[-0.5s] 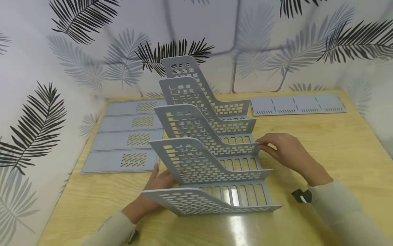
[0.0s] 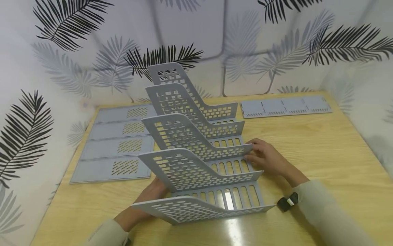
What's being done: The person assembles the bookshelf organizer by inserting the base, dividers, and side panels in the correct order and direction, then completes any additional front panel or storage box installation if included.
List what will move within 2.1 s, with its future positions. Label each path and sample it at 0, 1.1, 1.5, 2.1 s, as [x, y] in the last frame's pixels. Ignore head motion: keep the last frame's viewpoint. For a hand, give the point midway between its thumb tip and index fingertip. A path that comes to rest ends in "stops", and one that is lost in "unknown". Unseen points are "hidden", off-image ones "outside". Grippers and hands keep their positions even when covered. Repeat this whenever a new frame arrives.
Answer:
gray organizer base with lattice dividers: [206, 150] [225, 153] [235, 154] [266, 154]
large gray grooved back panel: [118, 141] [117, 140] [120, 139] [136, 161]
left hand: [181, 182] [140, 154] [126, 147] [140, 170]
right hand: [243, 153] [267, 152] [284, 150] [320, 140]

